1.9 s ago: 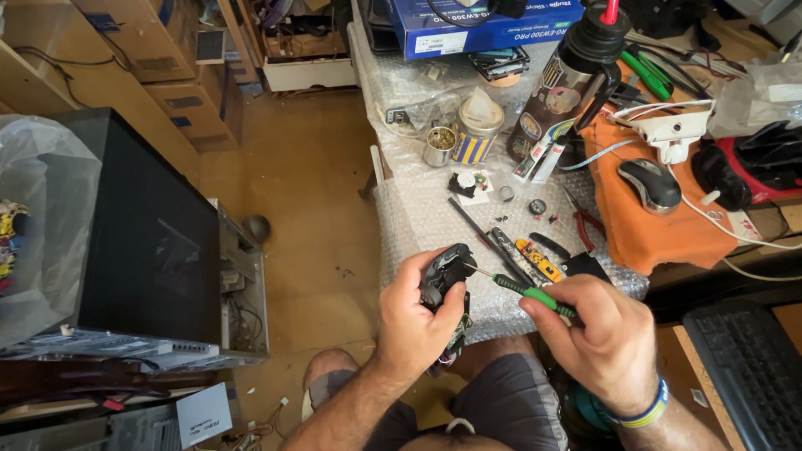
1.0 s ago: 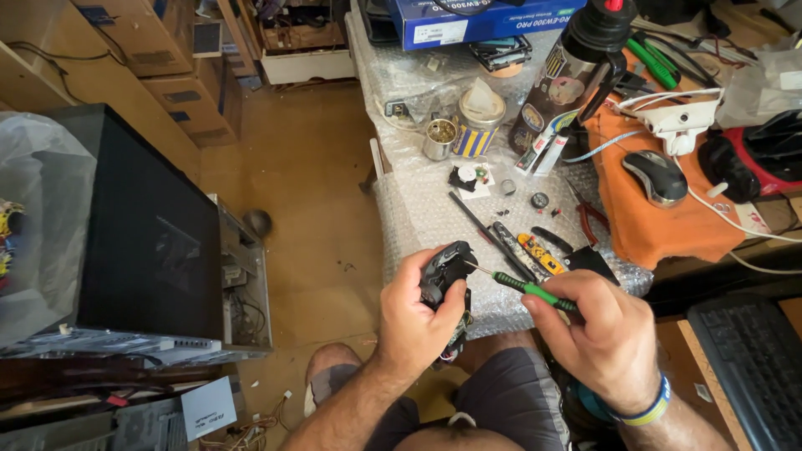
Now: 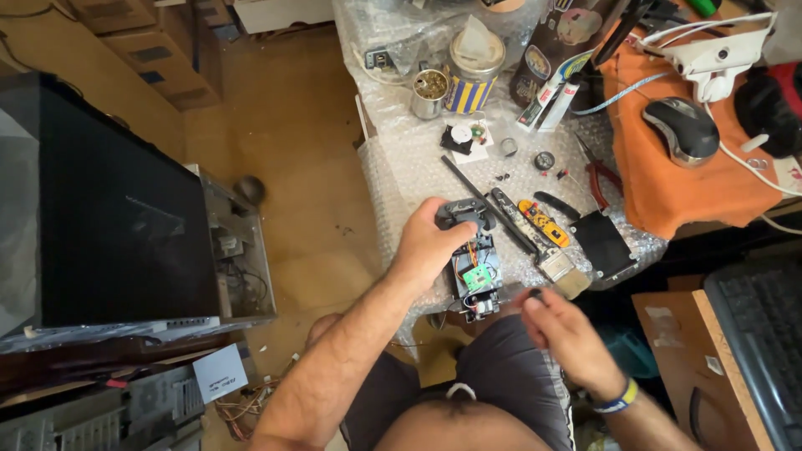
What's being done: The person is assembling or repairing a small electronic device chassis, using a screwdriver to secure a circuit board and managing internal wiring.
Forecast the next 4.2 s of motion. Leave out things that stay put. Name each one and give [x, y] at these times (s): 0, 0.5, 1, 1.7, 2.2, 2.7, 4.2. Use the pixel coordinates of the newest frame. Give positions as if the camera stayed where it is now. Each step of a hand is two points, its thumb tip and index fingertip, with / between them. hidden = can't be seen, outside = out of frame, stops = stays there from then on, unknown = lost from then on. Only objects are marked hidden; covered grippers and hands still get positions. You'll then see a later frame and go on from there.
green and black screwdriver: [535, 298] [522, 323] [522, 323] [535, 323] [554, 330] [585, 334] [538, 302]
left hand: [476, 227]/[465, 216] [474, 224]/[455, 227] [473, 227]/[450, 216] [406, 178]/[407, 171] [447, 196]/[438, 204] [426, 182]/[428, 182] [446, 257]/[441, 265]
right hand: [529, 303]/[513, 309] [511, 320]/[507, 311] [513, 319]/[505, 312] [524, 329]/[504, 318] [537, 337]/[519, 322] [584, 322]/[553, 320] [554, 323]/[571, 304]

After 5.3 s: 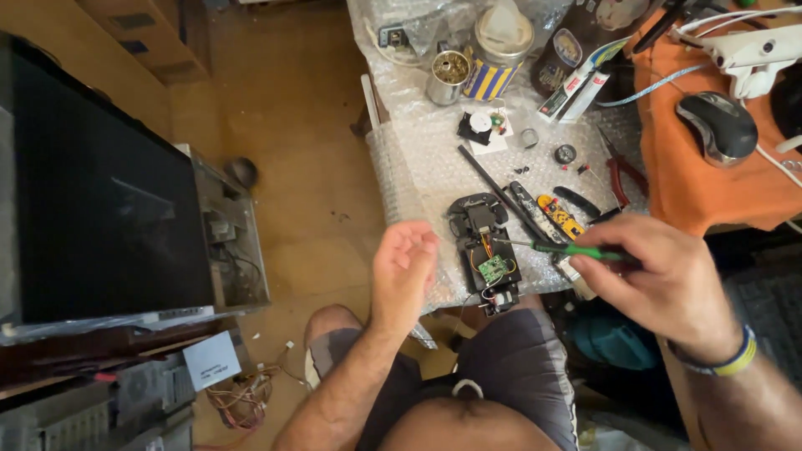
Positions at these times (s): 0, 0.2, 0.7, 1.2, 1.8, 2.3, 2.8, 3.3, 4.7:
green and black screwdriver: [570, 249] [542, 238] [515, 231] [513, 230] [512, 230] [501, 221] [496, 223] [495, 223] [487, 226]
left hand: [433, 248]/[434, 234] [451, 260]/[445, 241] [462, 264]/[448, 238] [461, 263]/[449, 239] [460, 263]/[449, 241] [461, 265]/[453, 246] [450, 249]/[451, 235] [452, 173]/[439, 185] [439, 182]/[436, 179]
right hand: [575, 263]/[580, 248] [542, 251]/[548, 232] [513, 241]/[517, 228] [511, 239]/[516, 228] [509, 239]/[513, 226] [489, 234]/[522, 208] [495, 235]/[506, 211] [493, 238]/[503, 214] [485, 234]/[495, 214]

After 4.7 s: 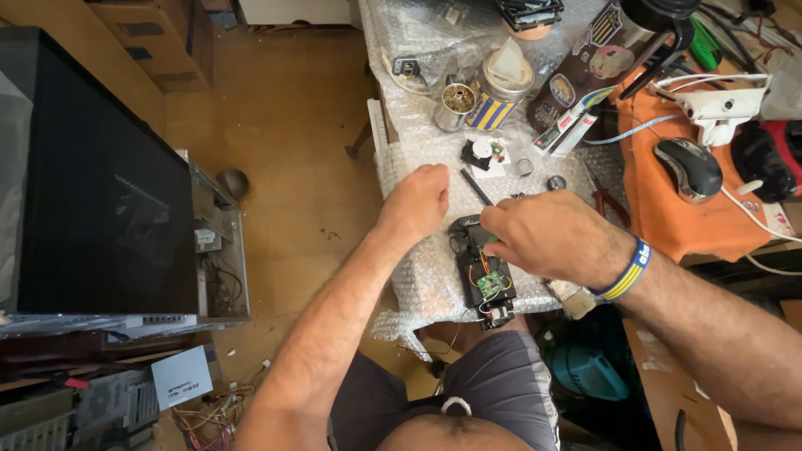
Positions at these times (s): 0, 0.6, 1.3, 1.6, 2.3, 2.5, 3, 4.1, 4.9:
green and black screwdriver: [493, 239] [518, 238] [559, 235] [568, 234] [583, 236] [586, 238] [552, 240] [532, 234] hidden
left hand: [444, 200]/[441, 197] [445, 214]/[449, 195] [471, 226]/[459, 212] [481, 224]/[468, 210] [504, 233]/[496, 213] [486, 236]/[479, 195] [452, 221]/[450, 208] [459, 215]/[457, 206] [461, 204]/[468, 200]
right hand: [490, 246]/[499, 229] [484, 240]/[503, 230] [566, 253]/[574, 234] [573, 250]/[584, 232] [584, 245]/[595, 236] [586, 250]/[597, 238] [547, 250]/[560, 232] [531, 246]/[535, 226] [506, 243]/[522, 226]

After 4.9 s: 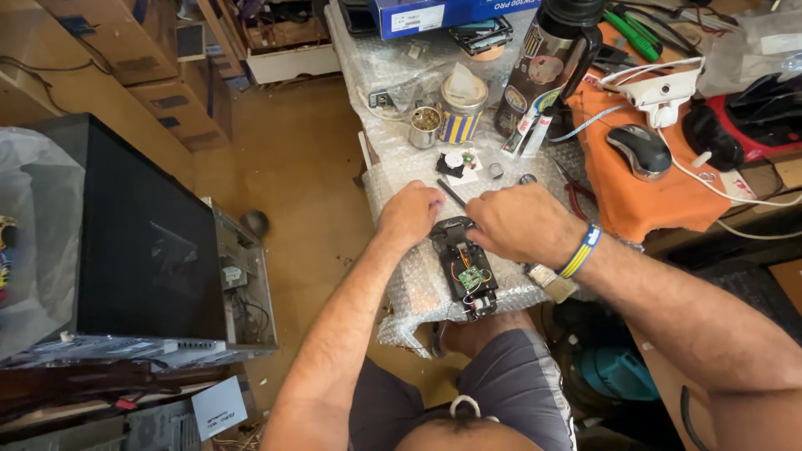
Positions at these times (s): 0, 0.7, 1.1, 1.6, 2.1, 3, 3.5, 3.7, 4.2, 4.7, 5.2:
green and black screwdriver: hidden hidden hidden [481, 228] [489, 199] [491, 205] [498, 197] [499, 195] [503, 201] [498, 205] [474, 211]
left hand: [437, 210]/[445, 206] [436, 206]/[439, 206] [435, 201]/[433, 202] [428, 204]/[435, 189] [431, 213]/[428, 193] [430, 208]/[423, 189] [437, 209]/[429, 190] [431, 204]/[421, 185] [442, 215]/[436, 194] [422, 208]/[423, 190] [406, 210]/[417, 200]
right hand: [471, 235]/[485, 220] [467, 238]/[488, 224] [473, 239]/[487, 220] [477, 240]/[483, 220] [493, 212]/[489, 191] [493, 217]/[495, 198] [501, 204]/[508, 192] [502, 205]/[512, 192] [507, 215]/[511, 199] [495, 214]/[501, 201] [472, 221]/[473, 205]

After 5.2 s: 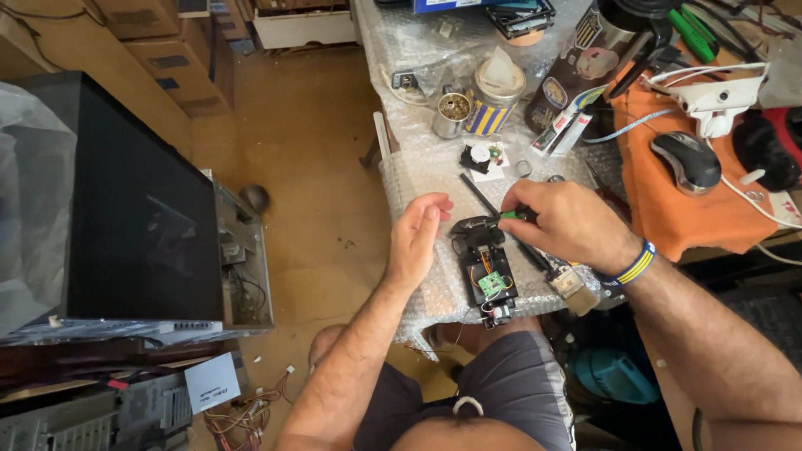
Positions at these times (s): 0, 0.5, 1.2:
left hand: [434, 207]/[445, 196] [431, 206]/[448, 199] [451, 209]/[457, 200]

